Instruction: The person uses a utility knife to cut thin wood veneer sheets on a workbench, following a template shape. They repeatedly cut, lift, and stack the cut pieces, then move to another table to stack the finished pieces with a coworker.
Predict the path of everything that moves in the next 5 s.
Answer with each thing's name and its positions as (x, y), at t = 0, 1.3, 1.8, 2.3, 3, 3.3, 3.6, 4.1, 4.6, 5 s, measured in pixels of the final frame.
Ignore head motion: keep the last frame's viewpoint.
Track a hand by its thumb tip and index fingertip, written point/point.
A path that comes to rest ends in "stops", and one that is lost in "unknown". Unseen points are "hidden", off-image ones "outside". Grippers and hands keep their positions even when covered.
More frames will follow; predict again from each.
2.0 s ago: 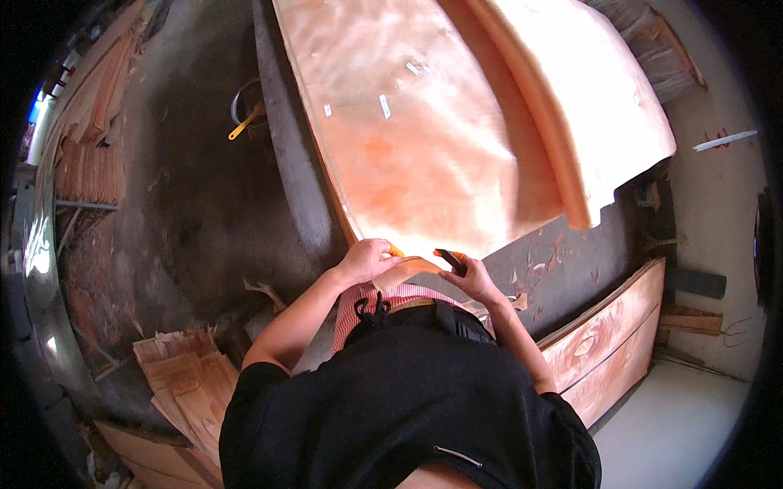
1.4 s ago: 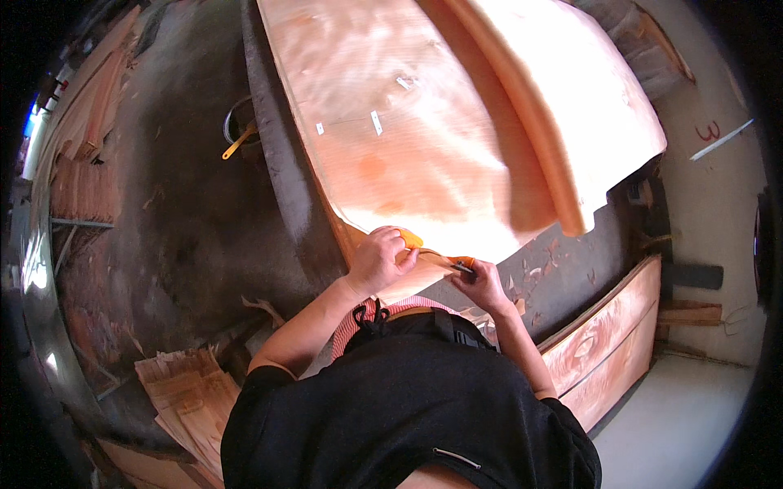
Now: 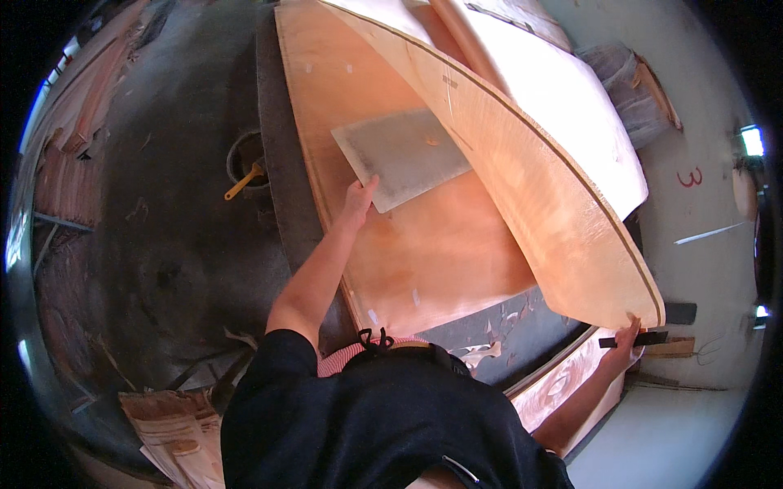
black utility knife: (634, 340) (481, 374) (481, 384) (484, 378) (474, 359) (485, 356) (484, 348) (483, 345) (483, 345) (553, 319)
gray metal plate: (404, 155) (258, 251) (393, 253) (362, 214) (338, 126) (359, 73) (355, 82) stops
large taped veneer sheets: (526, 171) (397, 192) stops
left hand: (375, 175)/(377, 178) (161, 333)/(169, 309) (277, 279)/(283, 262) (258, 253)/(263, 239) (253, 153)/(261, 152) (292, 83)/(301, 85) (291, 89)/(292, 97) (260, 128)/(254, 131) (355, 260)/(354, 231) (411, 269)/(408, 242)
right hand: (636, 322)/(631, 318) (476, 382)/(470, 373) (477, 389)/(473, 381) (480, 383)/(475, 378) (467, 363)/(463, 360) (474, 360)/(471, 357) (472, 351)/(469, 348) (472, 350)/(469, 348) (475, 350)/(471, 349) (557, 308)/(555, 301)

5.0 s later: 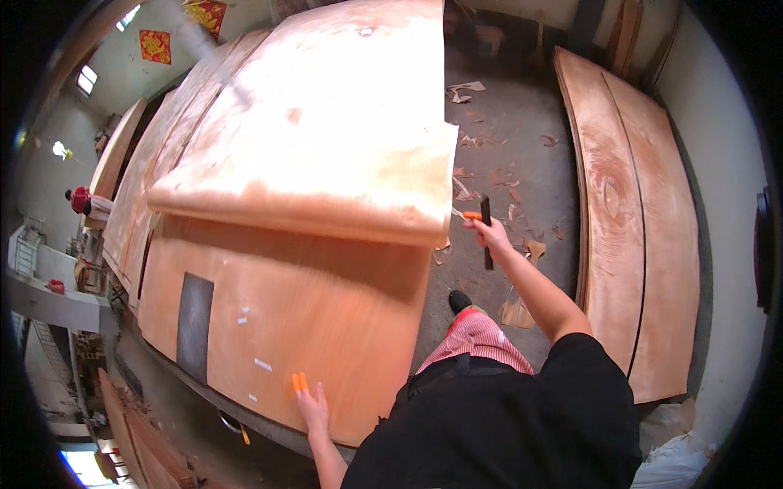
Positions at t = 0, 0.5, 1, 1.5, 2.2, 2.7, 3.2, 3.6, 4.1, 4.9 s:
black utility knife: (487, 230) (453, 181) (426, 124) (320, 138) (284, 295) (324, 371) (356, 401) (377, 404) (387, 390) (388, 405)
large thin veneer sheet: (306, 183) (320, 185) (318, 173) (297, 168) (257, 229) (250, 276) (238, 317) (239, 350) (250, 366) (251, 387)
left hand: (320, 385)/(300, 375) (387, 356)/(366, 342) (372, 320)/(354, 311) (388, 193)/(366, 182) (339, 259)/(337, 256) (353, 342)/(353, 329) (363, 386)/(358, 379) (391, 380)/(394, 370) (414, 380)/(418, 370) (407, 382)/(410, 369)
right hand: (475, 221)/(467, 216) (443, 164)/(445, 168) (421, 129)/(420, 126) (324, 144)/(316, 140) (288, 297)/(280, 297) (323, 375)/(314, 372) (357, 408)/(349, 409) (382, 408)/(374, 416) (399, 411)/(395, 416) (395, 413)/(386, 415)

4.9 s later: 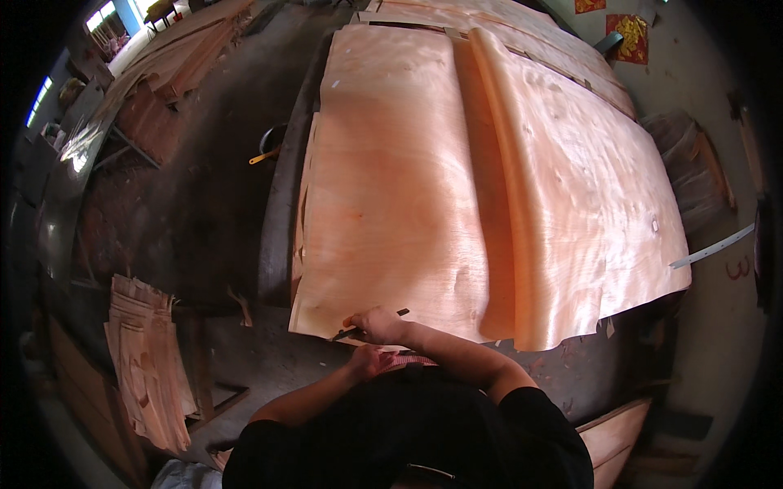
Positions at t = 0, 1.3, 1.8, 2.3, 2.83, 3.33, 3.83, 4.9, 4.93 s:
black utility knife: (361, 326) (377, 367) (365, 380) (729, 279) (728, 215) (691, 184) (525, 285) (323, 343) (321, 342)
large thin veneer sheet: (391, 196) (362, 224) stops
white tape strip: hidden hidden hidden (717, 206) (713, 189) (726, 176) hidden (307, 337) (306, 337)
left hand: (380, 337)/(393, 336) (328, 366)/(337, 366) (294, 406)/(302, 402) (266, 390)/(270, 390) (294, 399)/(294, 397) (284, 403)/(283, 402) (286, 398)/(285, 398) (295, 335)/(297, 329) (294, 336)/(296, 330)
right hand: (355, 336)/(347, 326) (379, 369)/(375, 366) (369, 384)/(362, 378) (729, 252)/(726, 241) (741, 173)/(732, 176) (703, 177)/(696, 170) (534, 272)/(531, 245) (308, 350)/(309, 349) (307, 351)/(309, 350)

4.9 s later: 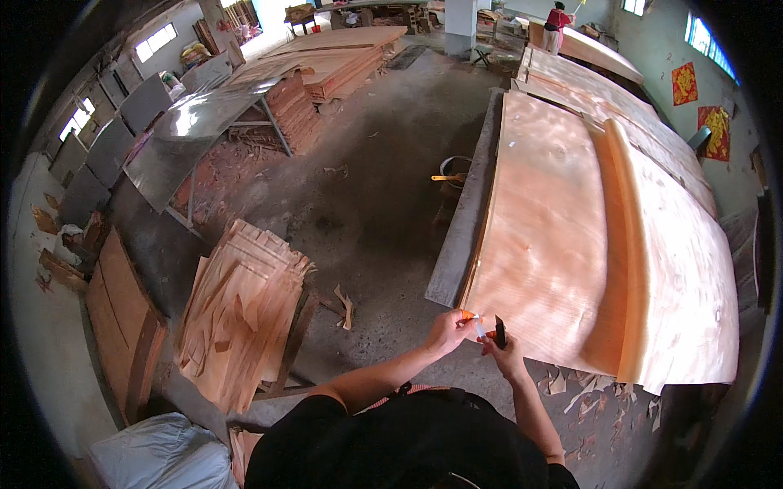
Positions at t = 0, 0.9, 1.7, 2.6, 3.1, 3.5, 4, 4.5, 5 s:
black utility knife: (499, 333) (494, 327) (491, 331) (521, 335) (533, 393) (520, 377) (502, 355) (481, 331) (421, 260)
white tape strip: (480, 329) (482, 311) (480, 326) (508, 333) (516, 389) hidden hidden hidden hidden
veneer scrap with cutouts: hidden hidden hidden hidden hidden hidden (234, 295) (229, 304) (192, 198)
left hand: (475, 322)/(474, 320) (454, 324)/(455, 318) (462, 334)/(480, 310) (493, 334)/(502, 323) (487, 329)/(498, 311) (410, 328)/(413, 308) (292, 307)/(277, 290) (245, 296)/(234, 288) (164, 186)/(168, 190)
right hand: (484, 338)/(483, 339) (485, 319)/(480, 325) (483, 336)/(482, 339) (511, 339)/(510, 344) (524, 392)/(521, 393) (494, 423)/(495, 428) (501, 394)/(502, 399) (473, 344)/(474, 347) (417, 270)/(415, 273)

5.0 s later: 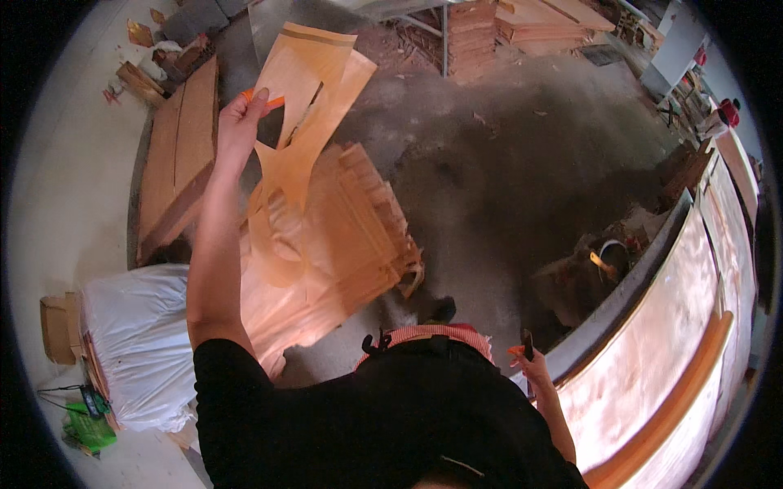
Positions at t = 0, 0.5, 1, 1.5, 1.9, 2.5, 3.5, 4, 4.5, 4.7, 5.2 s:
black utility knife: (527, 346) (559, 303) (588, 237) (615, 193) (660, 139) hidden (662, 158) (662, 162) (667, 165) (682, 166) (676, 135)
veneer scrap with cutouts: (306, 128) (418, 31) (527, 28) (598, 54) (645, 79) (668, 123) (657, 118) (654, 120) (651, 122) (660, 128) (671, 118)
left hand: (262, 91)/(270, 95) (406, 11)/(401, 9) (507, 13)/(511, 14) (590, 45)/(591, 49) (638, 72)/(638, 75) (662, 110)/(662, 112) (645, 110)/(647, 113) (641, 113)/(641, 114) (633, 113)/(638, 118) (636, 118)/(642, 123) (667, 128)/(678, 130)
right hand: (517, 354)/(512, 352) (551, 306)/(547, 305) (579, 236)/(575, 238) (608, 188)/(604, 192) (658, 131)/(652, 136) (672, 164)/(667, 163) (667, 153)/(666, 158) (666, 158)/(665, 161) (665, 159)/(667, 163) (676, 161)/(677, 162) (674, 136)/(676, 130)

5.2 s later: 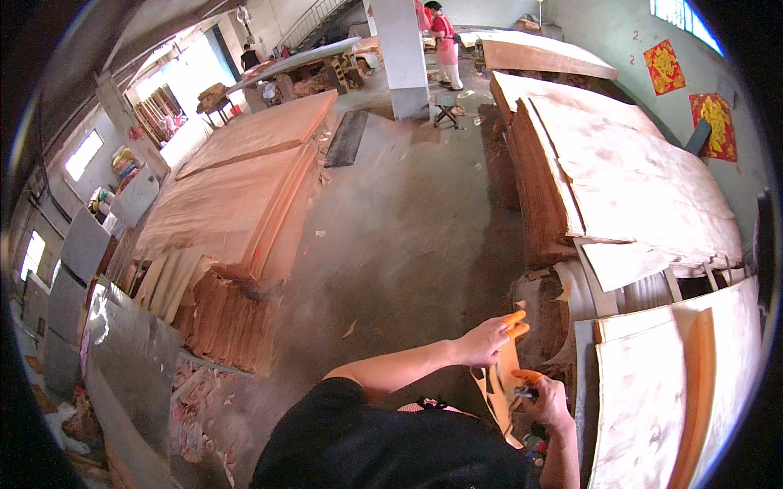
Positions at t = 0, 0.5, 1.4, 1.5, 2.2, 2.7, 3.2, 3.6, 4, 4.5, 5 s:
black utility knife: (529, 392) (594, 402) (595, 414) (597, 419) (627, 429) (617, 456) (626, 439) (619, 459) (640, 437) (642, 425) (629, 447)
veneer scrap with cutouts: (502, 379) (535, 385) (567, 364) (576, 367) (651, 358) (651, 393) (646, 395) stops
left hand: (501, 348)/(524, 327) (529, 360)/(532, 355) (543, 323)/(546, 321) (557, 323)/(560, 321) (680, 343)/(679, 341) (672, 413)/(671, 416) (652, 415)/(664, 412) (650, 420)/(660, 420) stops
right hand: (524, 396)/(523, 374) (595, 390)/(594, 376) (593, 412)/(604, 396) (594, 417)/(604, 403) (625, 421)/(624, 422) (618, 447)/(612, 451) (627, 438)/(627, 442) (619, 456)/(617, 460) (637, 439)/(632, 442) (637, 426)/(641, 429) (619, 463)/(617, 463)

